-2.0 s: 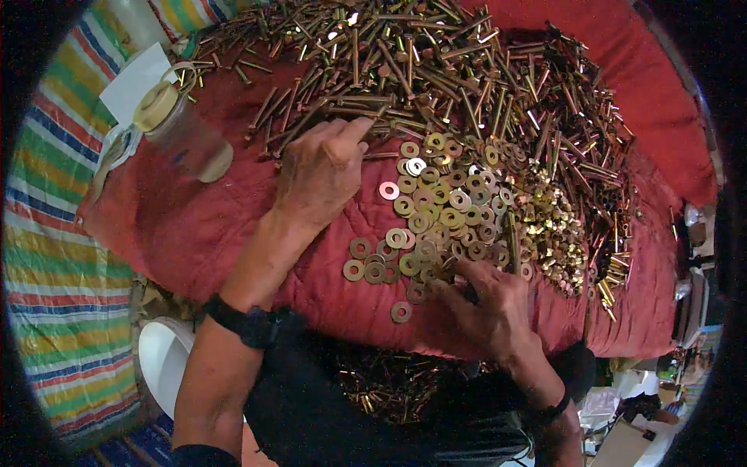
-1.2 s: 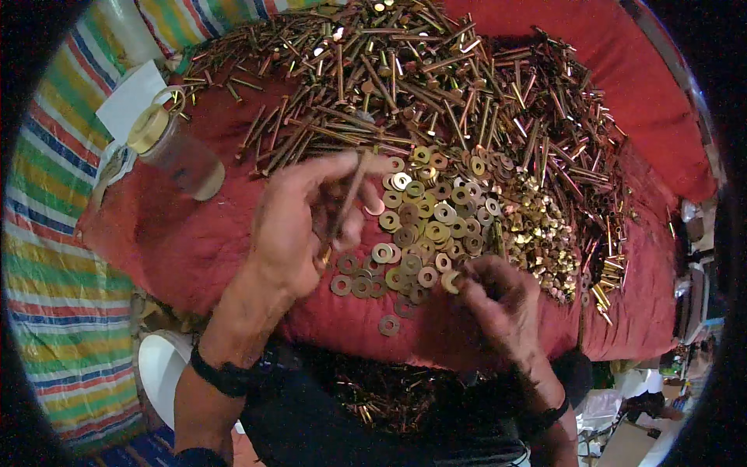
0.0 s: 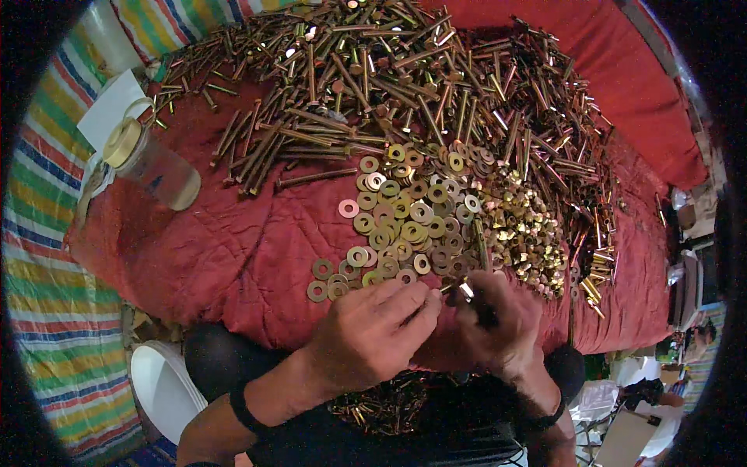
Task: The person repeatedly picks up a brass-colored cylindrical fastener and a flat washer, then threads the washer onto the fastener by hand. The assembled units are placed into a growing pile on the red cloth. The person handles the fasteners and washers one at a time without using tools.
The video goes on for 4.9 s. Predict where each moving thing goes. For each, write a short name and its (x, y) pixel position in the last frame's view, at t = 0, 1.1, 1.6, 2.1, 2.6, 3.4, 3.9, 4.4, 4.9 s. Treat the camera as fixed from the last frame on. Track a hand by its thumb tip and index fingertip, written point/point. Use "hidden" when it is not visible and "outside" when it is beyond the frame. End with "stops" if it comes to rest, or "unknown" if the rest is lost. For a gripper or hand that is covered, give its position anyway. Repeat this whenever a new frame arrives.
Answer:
long brass hex bolt: (441, 291) (442, 286) (439, 290) (436, 294) (435, 292) (448, 331) (451, 327) (458, 324) (429, 318)
brass anchor sleeve: (467, 291) (510, 253) (440, 294) (426, 297) (427, 294) (439, 315) (447, 328) (429, 324) (411, 320)
small brass cone nut: hidden hidden hidden hidden hidden hidden (473, 324) (474, 319) (472, 308)
left hand: (416, 330)/(429, 301) (428, 298)/(429, 283) (428, 296)/(435, 280) (424, 301)/(432, 292) (426, 300)/(432, 291) (435, 328)/(434, 336) (442, 341)/(444, 320) (420, 340)/(445, 315) (442, 324)/(437, 310)
right hand: (463, 299)/(467, 278) (496, 256)/(507, 225) (449, 301)/(448, 262) (500, 274)/(502, 255) (513, 279)/(512, 254) (469, 343)/(470, 319) (477, 330)/(474, 310) (475, 307)/(473, 305) (474, 328)/(477, 286)

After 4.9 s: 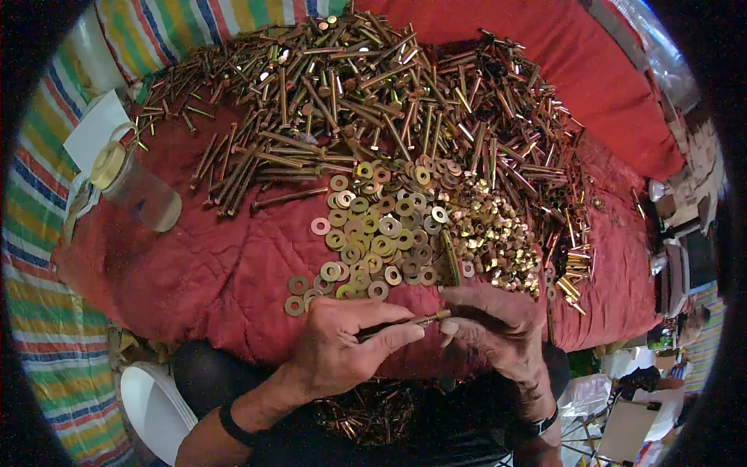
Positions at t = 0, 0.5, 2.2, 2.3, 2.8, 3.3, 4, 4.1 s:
long brass hex bolt: (403, 326) (428, 340) (425, 332) (428, 338) hidden hidden hidden hidden
small brass cone nut: (444, 314) (447, 336) (441, 327) (444, 334) hidden hidden hidden hidden
brass anchor sleeve: (451, 257) (451, 257) (451, 257) (451, 257) (451, 257) (454, 279) hidden hidden
left hand: (415, 331)/(410, 318) (414, 343)/(417, 346) (415, 332)/(416, 342) (418, 342)/(418, 350) (352, 260)/(352, 265) (353, 261)/(354, 259) (255, 202)/(248, 184) (258, 206)/(253, 193)
right hand: (447, 333)/(448, 293) (444, 345)/(450, 327) (438, 344)/(449, 325) (435, 344)/(447, 328) (452, 270)/(463, 242) (453, 278)/(458, 261) (461, 290)/(470, 266) (465, 289)/(472, 270)

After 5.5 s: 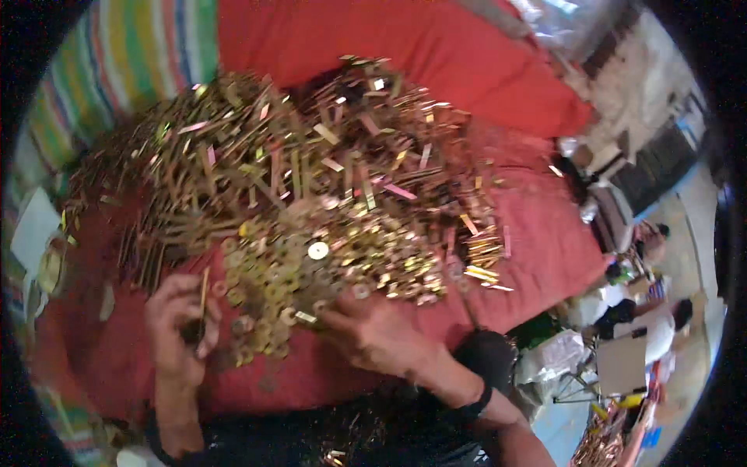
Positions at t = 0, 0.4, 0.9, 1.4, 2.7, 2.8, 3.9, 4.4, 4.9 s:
long brass hex bolt: (203, 301) (210, 310) (225, 312) (235, 326) (272, 329) (275, 333) (331, 340) (318, 352) (322, 368)
flat brass washer: hidden hidden hidden hidden hidden hidden (339, 339) (328, 350) hidden
left hand: (190, 301)/(203, 288) (199, 295)/(205, 288) (217, 300)/(226, 288) (227, 311)/(239, 298) (261, 329)/(272, 322) (267, 332)/(277, 324) (320, 354)/(321, 343) (317, 360)/(313, 350) (309, 351)/(326, 354)
right hand: (347, 345)/(321, 304) (373, 338)/(376, 296) (610, 224)/(614, 214) (382, 423)/(355, 410) (364, 319)/(366, 304) (361, 319)/(364, 303) (351, 362)/(344, 339) (361, 356)/(344, 328) (359, 391)/(332, 362)

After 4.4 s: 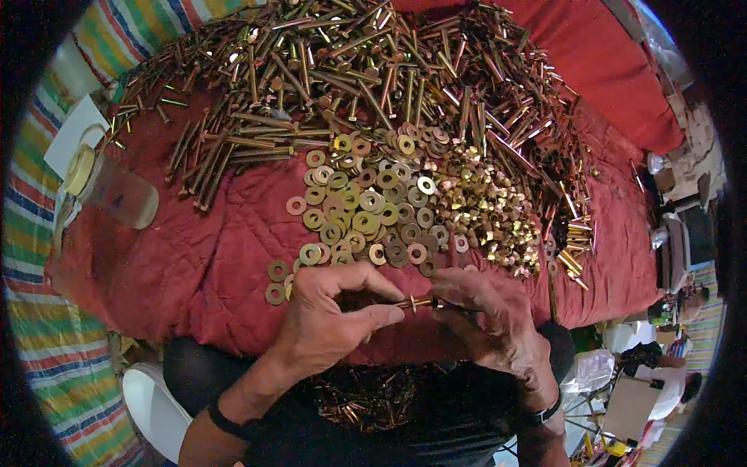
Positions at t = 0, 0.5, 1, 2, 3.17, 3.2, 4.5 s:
long brass hex bolt: (403, 305) (406, 326) (427, 317) (419, 300) (425, 317) stops
brass anchor sleeve: (453, 306) (435, 312) (415, 319) hidden hidden hidden (367, 318)
small brass cone nut: hidden hidden hidden (456, 285) (443, 313) stops
left hand: (397, 314)/(395, 301) (399, 303)/(410, 309) (417, 325)/(420, 320) (405, 306)/(405, 315) (413, 324)/(408, 323) stops
right hand: (443, 319)/(439, 283) (435, 359)/(419, 321) (478, 263)/(480, 245) (463, 293)/(460, 276) (445, 350)/(448, 299) (447, 353)/(448, 297) (442, 330)/(451, 304)

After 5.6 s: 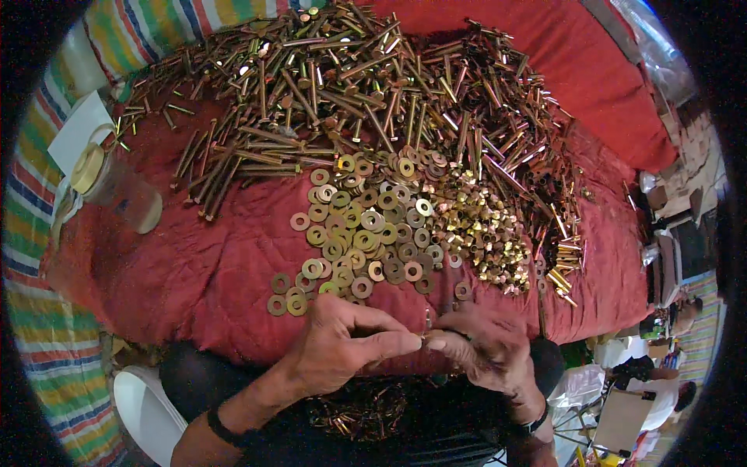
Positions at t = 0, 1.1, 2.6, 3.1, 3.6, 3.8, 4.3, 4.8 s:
long brass hex bolt: hidden hidden hidden (416, 306) (398, 290) (398, 296) (397, 304) (361, 320)
flat brass washer: hidden hidden hidden (423, 305) (399, 290) (403, 296) (399, 304) hidden
brass anchor sleeve: hidden hidden (416, 309) (479, 265) (473, 261) (488, 251) (483, 272) (370, 318)
left hand: (411, 345)/(412, 345) (235, 196)/(211, 173) (380, 315)/(391, 299) (407, 314)/(409, 307) (378, 299)/(383, 288) (380, 302)/(385, 293) (377, 311)/(381, 302) (367, 288)/(386, 273)
right hand: (424, 352)/(435, 325) (528, 184)/(525, 168) (415, 316)/(412, 283) (518, 231)/(470, 233) (473, 235)/(451, 241) (486, 241)/(475, 226) (462, 270)/(489, 227) (396, 311)/(402, 267)

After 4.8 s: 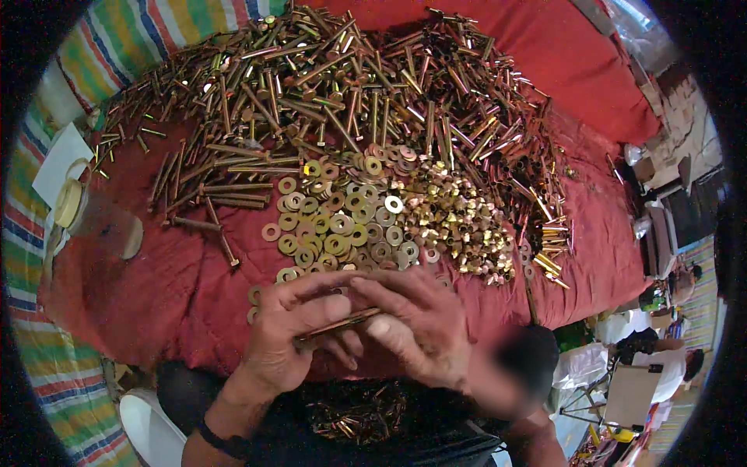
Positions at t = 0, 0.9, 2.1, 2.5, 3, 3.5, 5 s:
long brass hex bolt: (336, 326) (373, 305) (370, 330) (382, 334) (375, 333) (384, 320) (391, 329)
brass anchor sleeve: (345, 322) (366, 307) (350, 336) (353, 338) (357, 339) hidden hidden
left hand: (338, 293)/(359, 275) (357, 306)/(364, 307) (363, 321)/(366, 345) (367, 329)/(370, 347) (384, 338)/(379, 328) (371, 327)/(370, 327) (378, 333)/(379, 339)
right hand: (371, 314)/(372, 269) (436, 260)/(437, 239) (424, 369)/(404, 313) (428, 374)/(406, 312) (416, 308)/(419, 315) (409, 330)/(414, 292) (406, 340)/(417, 302)

